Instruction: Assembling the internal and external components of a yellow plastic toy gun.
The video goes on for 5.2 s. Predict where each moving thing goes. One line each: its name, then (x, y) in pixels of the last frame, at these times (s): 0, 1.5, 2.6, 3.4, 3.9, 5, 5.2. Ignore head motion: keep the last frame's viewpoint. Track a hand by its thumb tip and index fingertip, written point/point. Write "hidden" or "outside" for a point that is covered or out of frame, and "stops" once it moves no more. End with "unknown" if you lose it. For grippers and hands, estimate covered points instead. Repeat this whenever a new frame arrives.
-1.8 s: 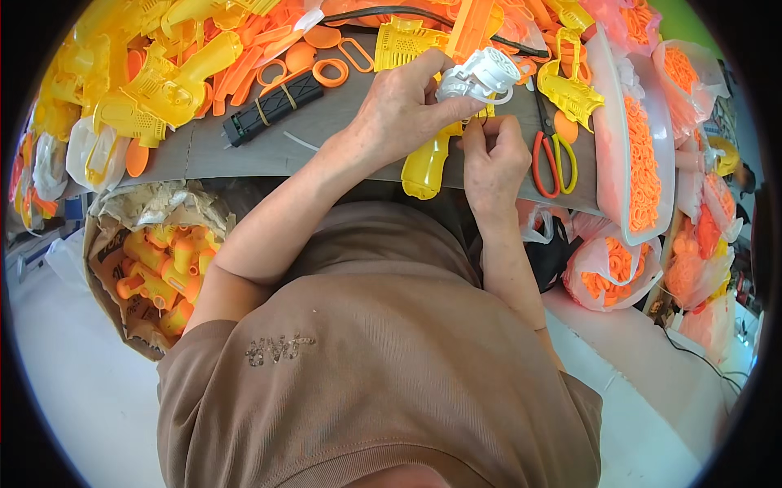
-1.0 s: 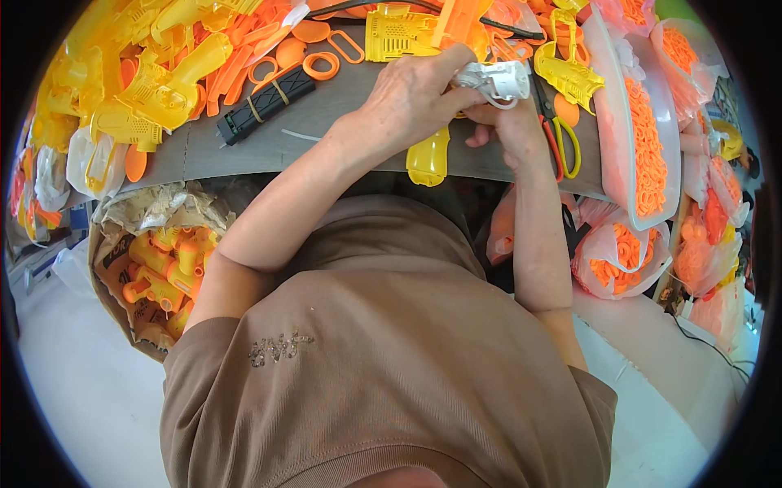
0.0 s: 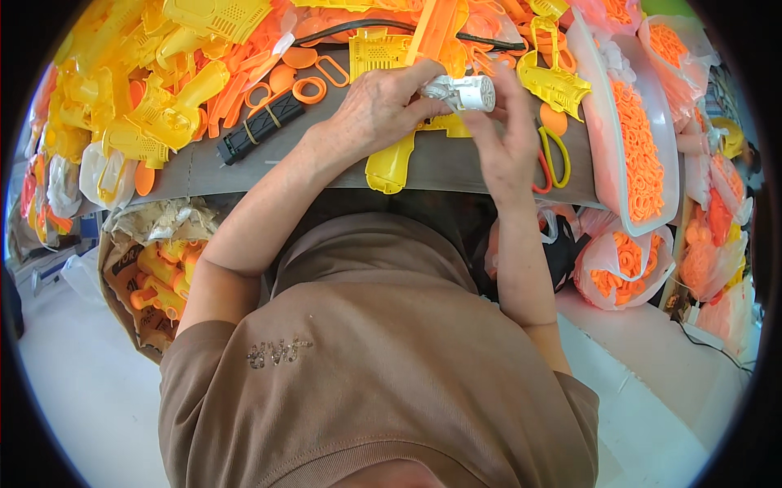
white motor mechanism with clear tube: (462, 93) (464, 93) hidden hidden (452, 91) (451, 92) (442, 88)
orange battery compartment insert: hidden (383, 83) (375, 100) (381, 103) (394, 124) (392, 135) (363, 188)
left hand: (444, 111)/(438, 80) (348, 95)/(365, 64) (387, 108)/(380, 77) (401, 95)/(395, 77) (398, 101)/(394, 76) (382, 117)/(390, 92) (395, 107)/(390, 85)
right hand: (479, 106)/(493, 79) (493, 99)/(484, 79) unknown

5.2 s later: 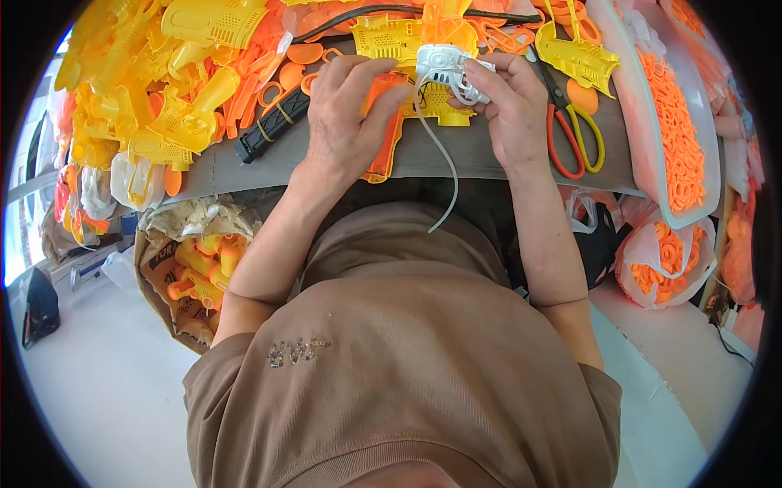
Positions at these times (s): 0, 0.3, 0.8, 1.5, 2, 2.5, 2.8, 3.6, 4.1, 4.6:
white motor mechanism with clear tube: (451, 67) (440, 78) (436, 72) (453, 93) (428, 95) (411, 59) (398, 53) (400, 54) (465, 90) (453, 88)
yellow toy gun shell half: (419, 102) (419, 102) (419, 102) (419, 102) (416, 132) (419, 98) (403, 92) (393, 97) (453, 119) (445, 116)
orange battery compartment insert: (385, 128) (385, 128) (385, 128) (385, 128) (385, 128) (369, 137) (373, 142) (367, 150) (392, 171) (390, 160)
left hand: (402, 92)/(392, 70) (418, 93)/(399, 83) (422, 108)/(420, 100) (421, 104)/(443, 77) (398, 102)/(415, 61) (403, 88)/(397, 42) (388, 83)/(384, 41) (393, 88)/(385, 44) (442, 104)/(443, 84) (432, 98)/(435, 80)
right hand: (473, 66)/(471, 61) (439, 80)/(446, 67) (431, 76)/(450, 54) (443, 101)/(455, 60) (452, 150)/(445, 78) (439, 113)/(438, 27) (430, 123)/(451, 12) (408, 103)/(430, 22) (464, 133)/(478, 63) (462, 122)/(480, 66)

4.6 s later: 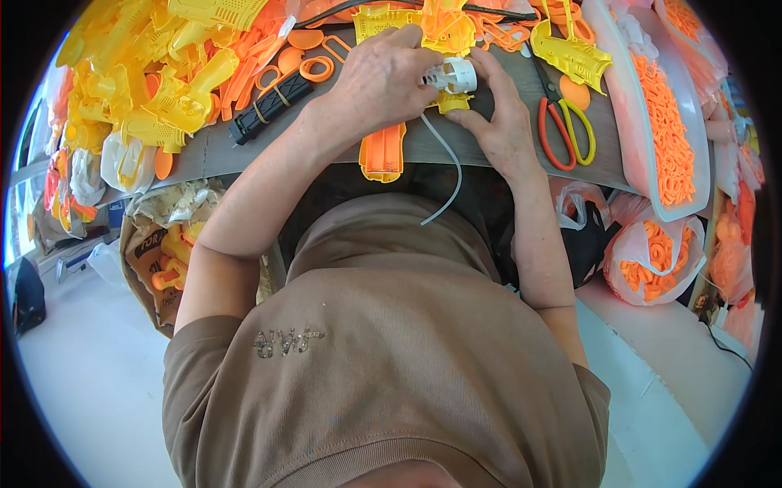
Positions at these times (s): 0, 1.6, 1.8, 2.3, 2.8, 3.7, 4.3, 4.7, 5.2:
white motor mechanism with clear tube: (448, 77) (448, 61) stops
yellow toy gun shell half: (440, 102) (408, 76) stops
orange battery compartment insert: (384, 144) (389, 87) stops
scissors with red and yellow handles: (557, 107) (585, 172) (504, 257) (468, 246) (469, 237) (538, 110) (551, 108) stops
left hand: (427, 87)/(431, 70) (448, 197)/(460, 191) (433, 205)/(450, 180) (434, 206)/(454, 187) (431, 205)/(448, 185) (122, 152)/(120, 150) (421, 168)/(447, 140) (475, 135)/(488, 111) (474, 131)/(481, 122)
right hand: (456, 112)/(476, 58) (577, 186)/(588, 160) (509, 231)/(493, 205) (449, 256)/(456, 223) (446, 255)/(457, 223) (544, 120)/(547, 93) (436, 171)/(443, 156) (507, 128)/(501, 119) (623, 28)/(629, 20)

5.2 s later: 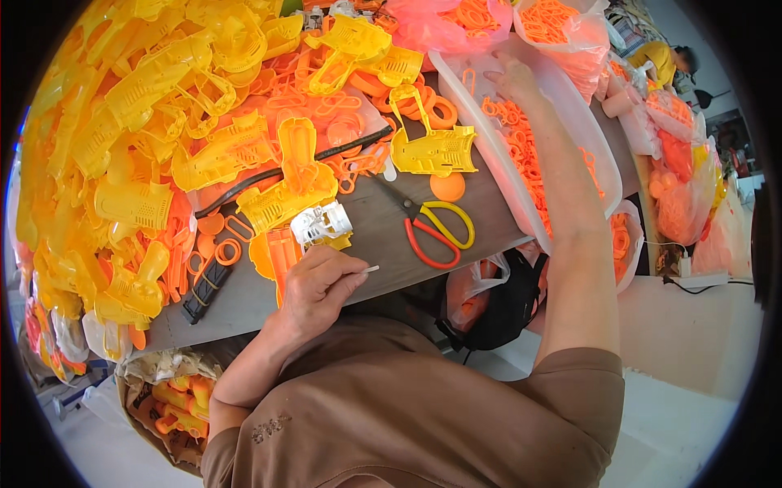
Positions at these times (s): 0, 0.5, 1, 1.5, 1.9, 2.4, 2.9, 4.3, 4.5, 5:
yellow toy gun shell half: (291, 244) (291, 244) (291, 244) (291, 244) (291, 244) (291, 244) (291, 244) (291, 244) (291, 244) (310, 249)
translucent round plastic cap: hidden (507, 105) (385, 246) (361, 250) (356, 249) (350, 253) (342, 267) (332, 238) (334, 245) (328, 247)
left hand: (359, 275)/(361, 268) (362, 272)/(360, 262) (348, 270)/(348, 263) (339, 271)/(339, 270) (336, 269)/(337, 269) (335, 264)/(336, 260) (331, 268)/(335, 261) (338, 256)/(330, 229) (340, 264)/(334, 233) (331, 262)/(331, 239)
right hand: (488, 71)/(494, 57) (504, 88)/(506, 79) (409, 244)/(382, 222) (383, 248)/(352, 224) (377, 250)/(348, 222) (352, 264)/(346, 225) (343, 276)/(344, 248) (406, 220)/(390, 220) (348, 241)/(345, 246) (357, 240)/(353, 226)

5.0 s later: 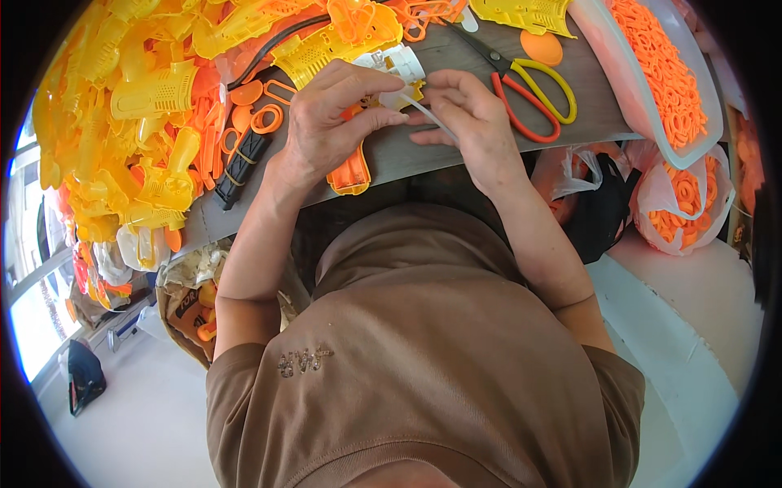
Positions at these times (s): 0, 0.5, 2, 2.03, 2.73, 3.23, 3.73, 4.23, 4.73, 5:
white motor mechanism with clear tube: (391, 63) (390, 57) (381, 49) stops
yellow toy gun shell half: (370, 105) (366, 104) (353, 112) (352, 112) (362, 120) (363, 122) (362, 124) (366, 118) stops
orange battery compartment insert: (348, 156) (340, 163) (320, 147) (319, 147) (339, 169) (339, 169) (337, 169) (343, 167) stops
translucent round plastic cap: (393, 98) (394, 88) (378, 73) (378, 73) (385, 86) (385, 85) (384, 85) (386, 78) stops
left hand: (397, 117)/(397, 87) (388, 98)/(392, 73) (354, 79)/(365, 52) (355, 79)/(366, 52) (376, 105)/(384, 68) (375, 96)/(377, 69) (377, 97)/(380, 71) (375, 87)/(384, 59) (375, 86)/(384, 60) (364, 83)/(374, 56)
right hand: (432, 94)/(426, 81) (432, 96)/(414, 82) (409, 117)/(396, 73) (409, 117)/(397, 72) (416, 124)/(401, 79) (414, 127)/(399, 87) (419, 124)/(400, 85) (415, 123)/(400, 81) stops

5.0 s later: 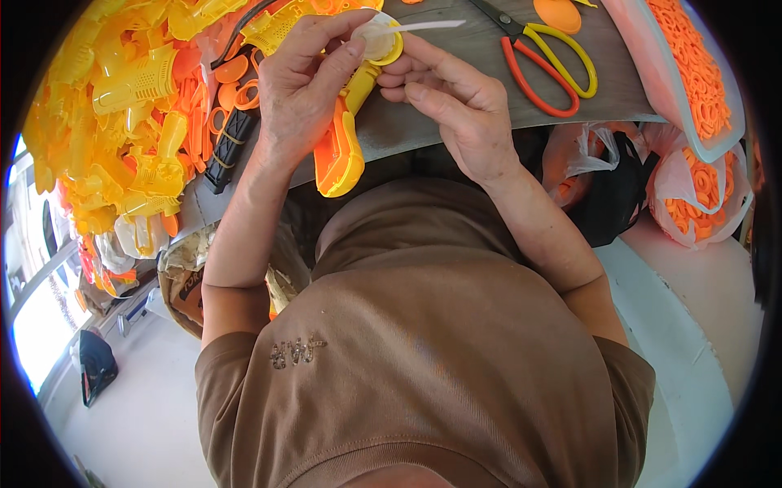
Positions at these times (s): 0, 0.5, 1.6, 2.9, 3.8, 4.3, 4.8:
white motor mechanism with clear tube: (376, 15) (371, 14) (369, 16) (365, 21) (392, 27) (385, 32) (392, 24)
yellow toy gun shell half: (359, 88) (358, 89) (361, 91) (352, 97) (386, 70) (370, 71) (385, 64)
orange battery compartment insert: (332, 145) (333, 147) (338, 150) (325, 152) (364, 155) (349, 110) (367, 101)
translucent round plastic cap: (376, 38) (378, 42) (377, 44) (371, 53) hidden hidden hidden
left hand: (352, 50)/(363, 19) (355, 50)/(367, 20) (359, 53)/(367, 23) (363, 63)/(363, 35) (390, 100)/(408, 67) (374, 117)/(334, 59) (395, 109)/(351, 50)
right hand: (414, 89)/(394, 42) (412, 89)/(394, 43) (411, 93)/(391, 44) (407, 99)/(388, 48) (476, 80)/(488, 43) (413, 64)/(440, 17) (406, 33)/outside

